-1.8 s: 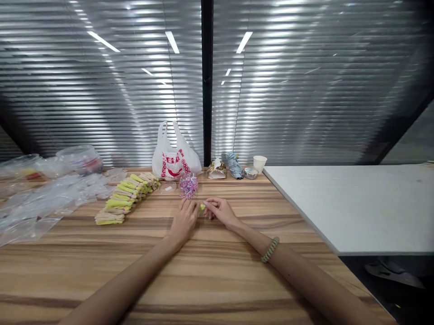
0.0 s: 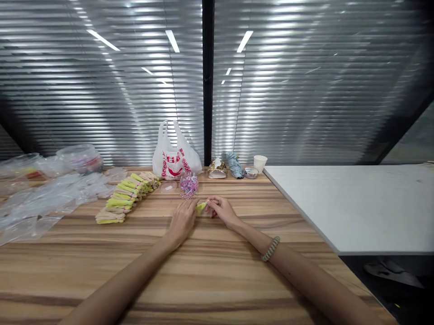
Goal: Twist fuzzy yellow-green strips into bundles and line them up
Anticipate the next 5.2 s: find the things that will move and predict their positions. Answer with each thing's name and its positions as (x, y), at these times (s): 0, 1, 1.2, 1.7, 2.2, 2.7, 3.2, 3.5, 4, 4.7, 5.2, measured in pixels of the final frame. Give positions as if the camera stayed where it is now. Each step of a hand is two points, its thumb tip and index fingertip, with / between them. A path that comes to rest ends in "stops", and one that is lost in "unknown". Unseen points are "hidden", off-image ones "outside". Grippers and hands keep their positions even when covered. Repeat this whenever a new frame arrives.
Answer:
fuzzy yellow-green strip bundle: (201, 207) (201, 206) (202, 206) (201, 205) (200, 207) (201, 205) (201, 205) (201, 202) (198, 203) (156, 184) (119, 186)
left hand: (195, 209)/(199, 200) (193, 209)/(200, 202) (193, 209)/(201, 203) (194, 207)/(200, 205) (193, 208)/(201, 204) (194, 206)/(199, 202) (193, 205)/(198, 201) (195, 202)/(200, 200) (195, 202)/(192, 200) (155, 181)/(155, 185) (114, 184)/(111, 184)

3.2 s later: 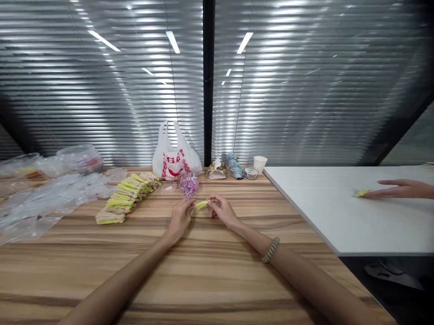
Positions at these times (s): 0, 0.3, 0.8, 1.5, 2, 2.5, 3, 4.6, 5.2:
fuzzy yellow-green strip bundle: (201, 206) (201, 202) (199, 203) (157, 185) (119, 187) hidden hidden hidden hidden
fuzzy yellow-green strip bundle: (361, 193) (361, 193) (361, 193) (361, 193) (361, 193) (361, 193) (361, 193) (354, 192) (316, 184)
left hand: (193, 205)/(198, 201) (195, 203)/(200, 200) (195, 203)/(192, 200) (155, 182)/(155, 185) (115, 185)/(112, 185) (111, 188)/(109, 187) (110, 190)/(104, 186) (162, 196)/(165, 196) (166, 197)/(169, 195)
right hand: (208, 202)/(207, 201) (207, 203)/(208, 201) (205, 206)/(205, 204) (202, 209)/(201, 205) (202, 209)/(201, 205) (203, 209)/(201, 206) (202, 209)/(201, 207) (345, 194)/(343, 194) (320, 191)/(316, 189)

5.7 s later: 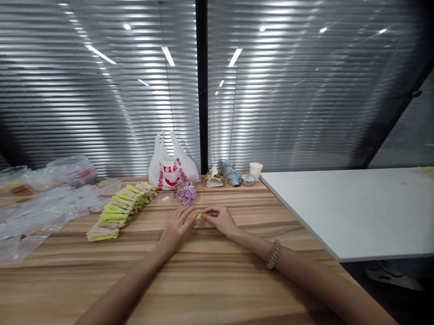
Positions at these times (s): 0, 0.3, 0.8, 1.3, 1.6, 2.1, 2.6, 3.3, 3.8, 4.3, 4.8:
left hand: (195, 223)/(201, 212) (194, 224)/(200, 218) (194, 221)/(196, 222) (201, 217)/(205, 222) (201, 219)/(205, 223) (203, 220)/(203, 228) (205, 225)/(206, 214) (200, 224)/(206, 216) (203, 222)/(206, 218) (195, 219)/(198, 217) (190, 220)/(192, 210)

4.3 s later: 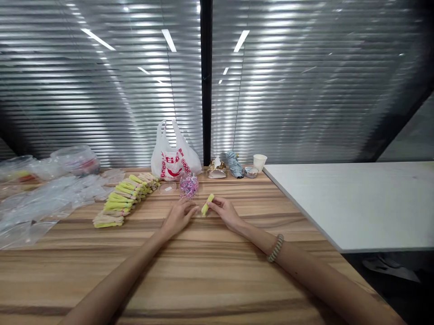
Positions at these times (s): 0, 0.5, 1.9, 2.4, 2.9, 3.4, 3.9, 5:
left hand: (198, 209)/(200, 207) (193, 211)/(195, 201) (202, 209)/(201, 202) (204, 212)/(204, 203) (204, 215)/(207, 214) (204, 214)/(205, 213) (199, 208)/(197, 200) (204, 214)/(210, 210)

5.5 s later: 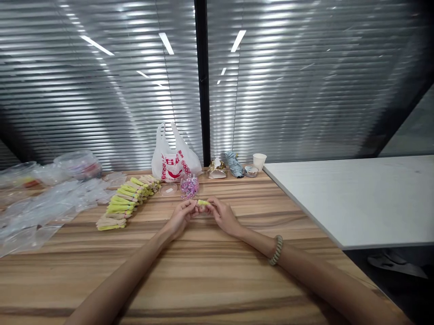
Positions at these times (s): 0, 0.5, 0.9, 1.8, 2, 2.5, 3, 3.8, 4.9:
left hand: (197, 203)/(198, 208) (199, 204)/(197, 210) (200, 205)/(199, 209) (200, 205)/(201, 203) (203, 213)/(203, 205) (202, 211)/(202, 207) (199, 212)/(204, 206) (200, 210)/(201, 208) (195, 202)/(194, 201)

